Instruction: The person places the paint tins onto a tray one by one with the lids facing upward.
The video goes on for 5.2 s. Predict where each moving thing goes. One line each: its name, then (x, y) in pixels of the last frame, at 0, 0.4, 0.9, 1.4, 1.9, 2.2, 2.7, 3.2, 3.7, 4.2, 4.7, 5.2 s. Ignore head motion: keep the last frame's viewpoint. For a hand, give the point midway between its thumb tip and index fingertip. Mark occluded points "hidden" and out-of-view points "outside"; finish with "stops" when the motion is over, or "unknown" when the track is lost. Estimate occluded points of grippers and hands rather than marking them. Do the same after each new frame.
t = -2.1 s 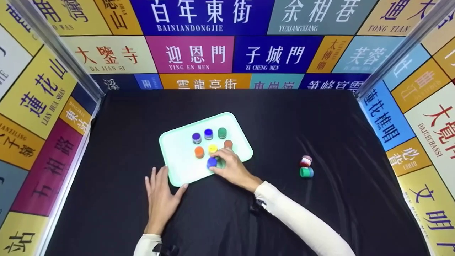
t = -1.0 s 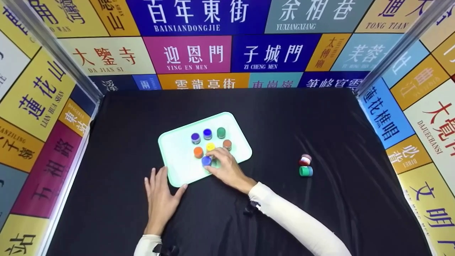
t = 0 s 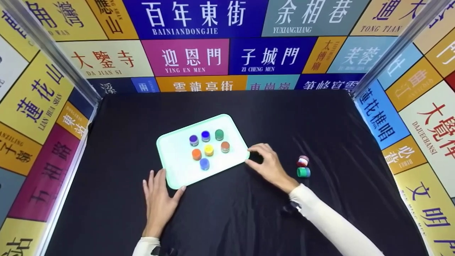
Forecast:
bright green paint tin: (304, 172) (304, 172) (304, 172) (304, 172) (304, 172) (304, 172) (304, 173) (304, 172) (304, 172) (305, 171) (305, 169) (297, 165)
right hand: (251, 153) (270, 151) (285, 153) (297, 155) (305, 160) (307, 164) (309, 168) (309, 170) (309, 170) (310, 169) (310, 167) (302, 161)

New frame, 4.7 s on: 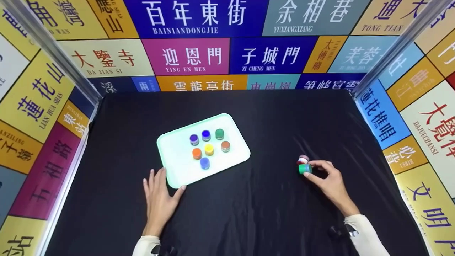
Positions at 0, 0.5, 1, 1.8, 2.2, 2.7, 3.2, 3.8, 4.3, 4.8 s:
bright green paint tin: (305, 169) (297, 164) (282, 160) (263, 152) (251, 152) (239, 153) (227, 157) (218, 158) (216, 161) (215, 161)
right hand: (310, 166) (302, 160) (286, 155) (266, 149) (253, 148) (242, 150) (230, 153) (222, 155) (220, 156) (237, 151)

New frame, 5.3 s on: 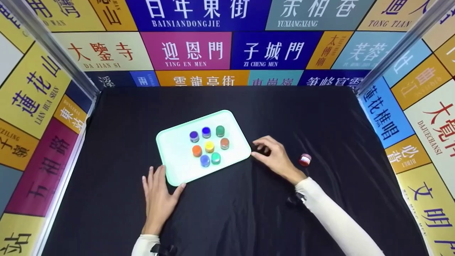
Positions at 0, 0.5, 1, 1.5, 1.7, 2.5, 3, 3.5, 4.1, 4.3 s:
red paint tin: (305, 160) (305, 160) (305, 160) (306, 160) (308, 162) (308, 160) (306, 160) (301, 158) (291, 156) (288, 154)
right hand: (257, 146) (279, 146) (295, 151) (303, 155) (306, 156) (311, 158) (309, 158) (304, 156) (295, 153) (291, 151)

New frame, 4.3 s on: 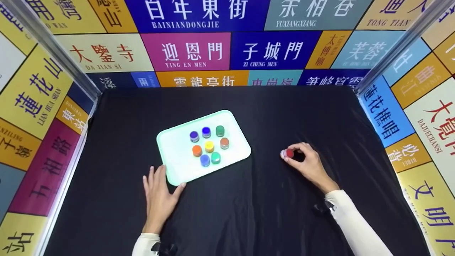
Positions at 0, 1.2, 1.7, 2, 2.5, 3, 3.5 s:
red paint tin: (287, 154) (261, 149) (248, 148) (241, 150) (234, 152) (231, 152) (230, 153)
right hand: (290, 151) (263, 146) (250, 145) (244, 147) (237, 149) stops

